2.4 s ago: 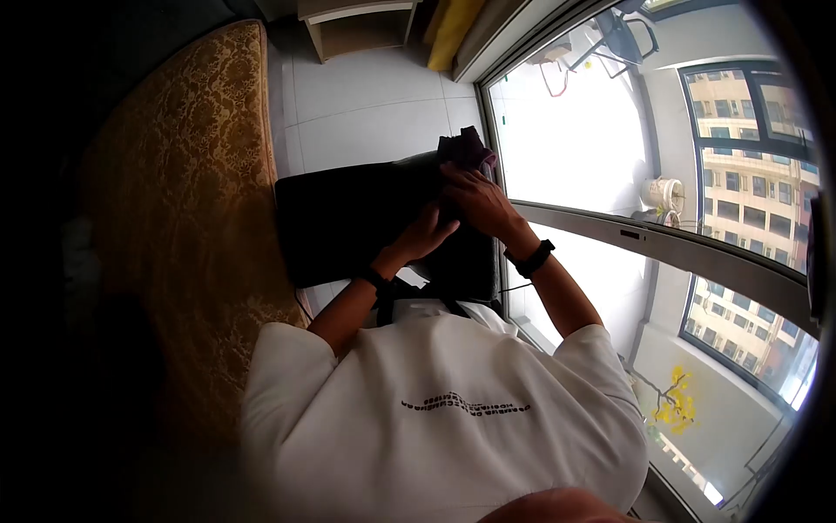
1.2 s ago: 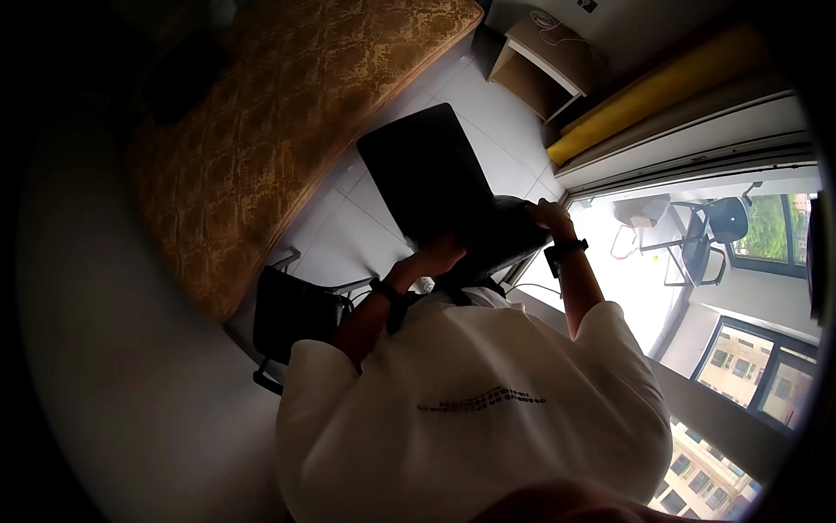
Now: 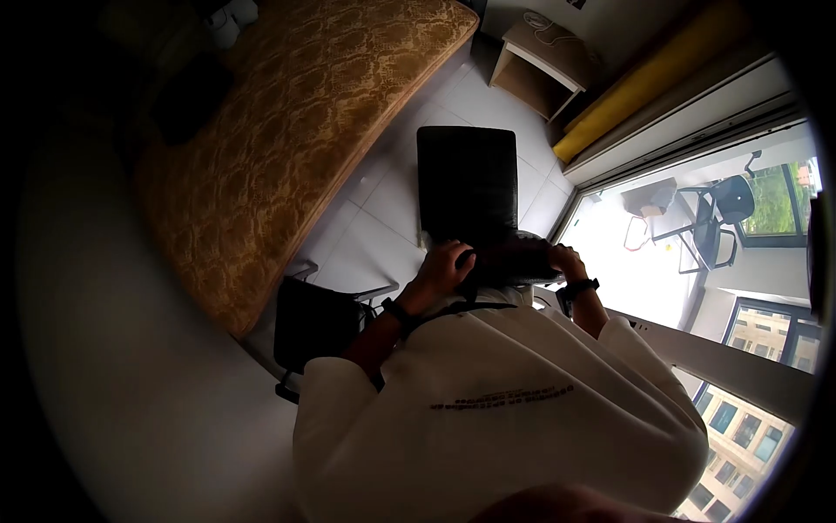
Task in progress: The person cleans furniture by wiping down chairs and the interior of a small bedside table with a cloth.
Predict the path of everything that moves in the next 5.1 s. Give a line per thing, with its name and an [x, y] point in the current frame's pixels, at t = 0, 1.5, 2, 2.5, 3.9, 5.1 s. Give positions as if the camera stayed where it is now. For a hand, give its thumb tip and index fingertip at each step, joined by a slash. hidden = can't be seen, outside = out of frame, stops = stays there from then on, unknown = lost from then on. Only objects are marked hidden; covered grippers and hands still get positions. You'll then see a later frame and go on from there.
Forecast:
black leather chair: [470, 216] [511, 53] [486, 12] [492, 22] outside outside
dark purple cloth: [533, 255] [521, 138] [520, 124] [500, 114] [486, 56] [572, 39]
left hand: [475, 257]/[470, 251] [490, 89]/[485, 84] [471, 97]/[437, 100] [479, 107]/[481, 106] [467, 35]/[462, 30] [550, 59]/[558, 45]
right hand: [551, 257]/[550, 258] [515, 131]/[515, 145] [531, 131]/[546, 148] [498, 129]/[492, 120] [474, 61]/[481, 48] [569, 37]/[566, 34]

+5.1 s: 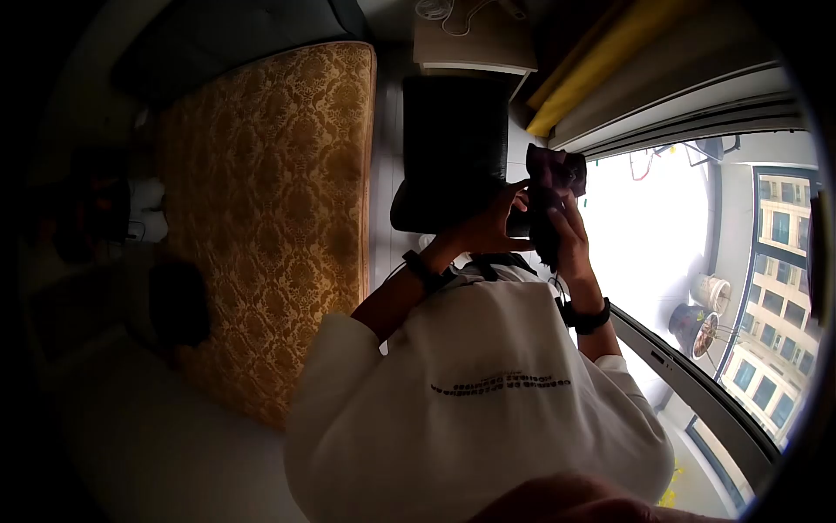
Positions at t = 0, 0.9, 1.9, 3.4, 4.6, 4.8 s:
dark purple cloth: [553, 186] [508, 219] [461, 164] [488, 217] [449, 236] [476, 239]
left hand: [533, 250]/[531, 185] [455, 203]/[472, 171] [419, 166]/[414, 158] [481, 245]/[488, 203] [425, 216]/[417, 203] [460, 226]/[450, 211]
right hand: [552, 210]/[545, 191] [562, 252]/[555, 248] [527, 212]/[512, 192] [497, 246]/[491, 205] [465, 247]/[464, 228] [498, 247]/[500, 228]

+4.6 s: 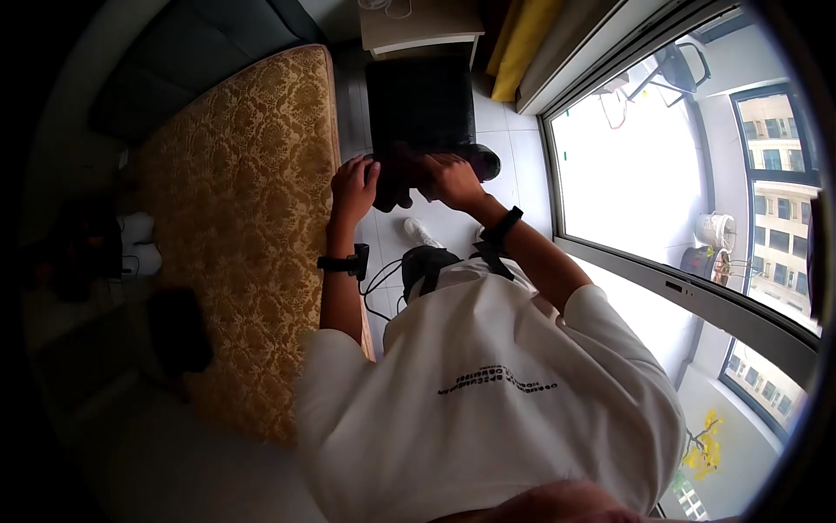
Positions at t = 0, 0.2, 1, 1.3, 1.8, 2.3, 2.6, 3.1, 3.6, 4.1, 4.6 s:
dark purple cloth: [405, 177] [435, 175] [447, 225] [481, 241] [401, 262] [464, 249] [440, 241] [434, 252] [469, 241] [463, 231] [461, 235]
left hand: [375, 161]/[368, 153] [413, 163]/[403, 154] [401, 214]/[395, 209] [394, 243]/[386, 241] [384, 267]/[370, 252] [375, 269]/[368, 262] [379, 274]/[377, 268] [383, 261]/[370, 260] [392, 259]/[369, 263] [380, 259]/[370, 261] [357, 258]/[344, 255]
right hand: [425, 186]/[419, 166] [460, 180]/[458, 160] [470, 228]/[461, 220] [451, 232]/[443, 224] [421, 273]/[410, 265] [448, 275]/[447, 265] [433, 266]/[431, 257] [426, 278]/[423, 272] [461, 251]/[463, 242] [441, 242]/[428, 225] [362, 281]/[357, 274]

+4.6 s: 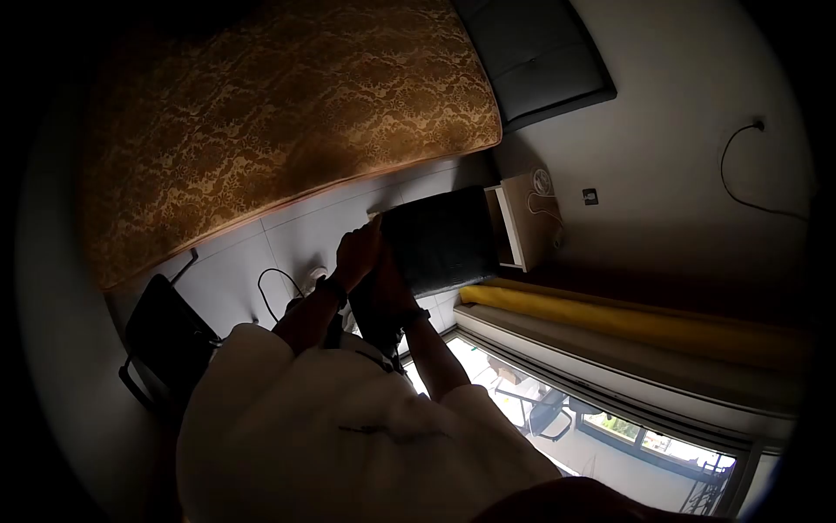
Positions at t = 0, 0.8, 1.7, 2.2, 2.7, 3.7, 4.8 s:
dark purple cloth: [400, 316] [393, 315] [340, 313] [333, 315] [388, 319] [473, 272] [478, 272]
left hand: [379, 236]/[376, 220] [357, 284]/[324, 283] [321, 325]/[315, 317] [313, 326]/[312, 323] [337, 323]/[326, 324] [465, 282]/[444, 276] [488, 295]/[496, 275]
right hand: [376, 253]/[371, 241] [387, 339]/[375, 315] [333, 316]/[320, 288] [329, 327]/[313, 302] [386, 327]/[364, 314] [469, 288]/[467, 257] [476, 285]/[476, 262]

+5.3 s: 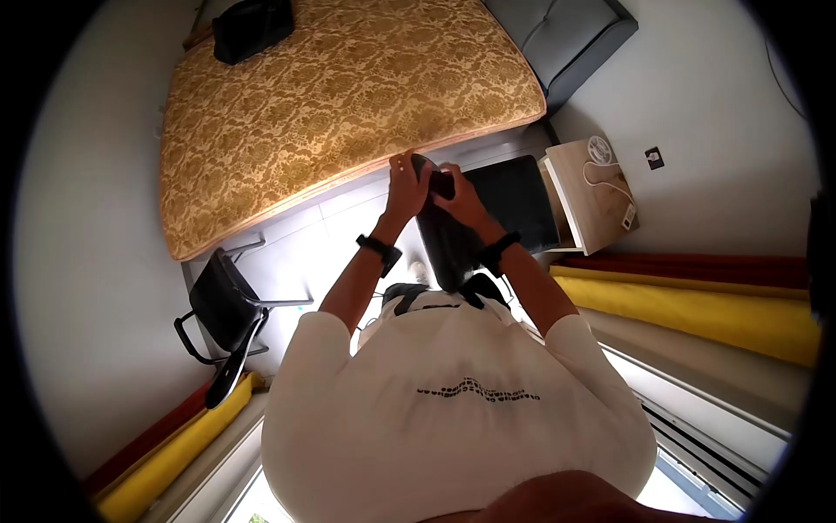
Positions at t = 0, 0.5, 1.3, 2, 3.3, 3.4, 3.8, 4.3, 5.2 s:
dark purple cloth: [443, 184] [465, 233] [435, 210] [370, 253] [453, 244] [451, 212] [441, 232] [453, 212] [454, 230]
left hand: [428, 163]/[411, 146] [426, 153]/[421, 145] [420, 223]/[378, 188] [339, 263]/[323, 264] [364, 269]/[327, 272] [364, 269]/[328, 272] [361, 273]/[327, 275] [363, 271]/[327, 273] [376, 262]/[339, 263]
right hand: [431, 197]/[440, 165] [457, 243]/[464, 218] [426, 215]/[432, 200] [369, 265]/[357, 246] [454, 246]/[442, 237] [443, 215]/[439, 204] [438, 239]/[437, 233] [441, 214]/[440, 205] [448, 230]/[444, 221]

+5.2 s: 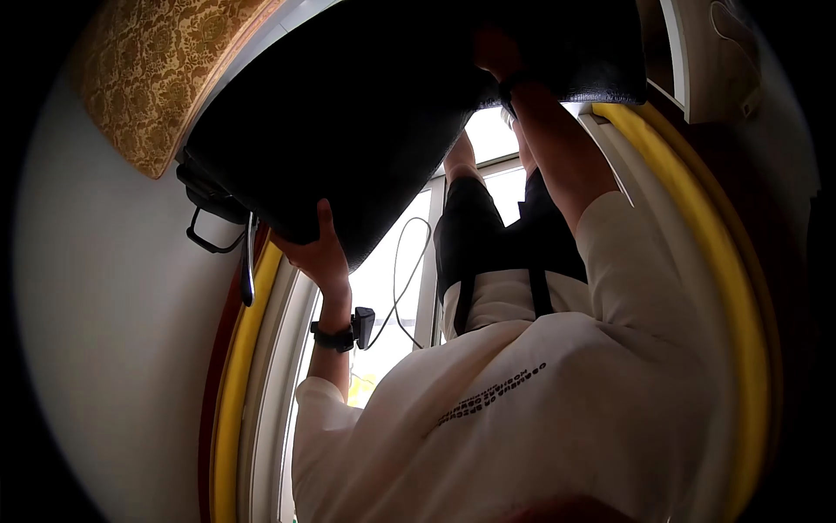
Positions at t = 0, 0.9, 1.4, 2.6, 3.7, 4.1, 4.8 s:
dark purple cloth: [486, 46] [491, 81] [522, 79] [468, 40] [487, 90] outside outside
left hand: [330, 204]/[280, 212] [338, 196]/[283, 205] [298, 200]/[265, 215] [303, 203]/[268, 212] [305, 203]/[267, 214] [304, 203]/[266, 211] [311, 201]/[268, 210]
right hand: [475, 46]/[468, 30] [475, 83]/[474, 64] [521, 95]/[510, 80] [471, 49]/[451, 33] [469, 88]/[481, 74] outside outside

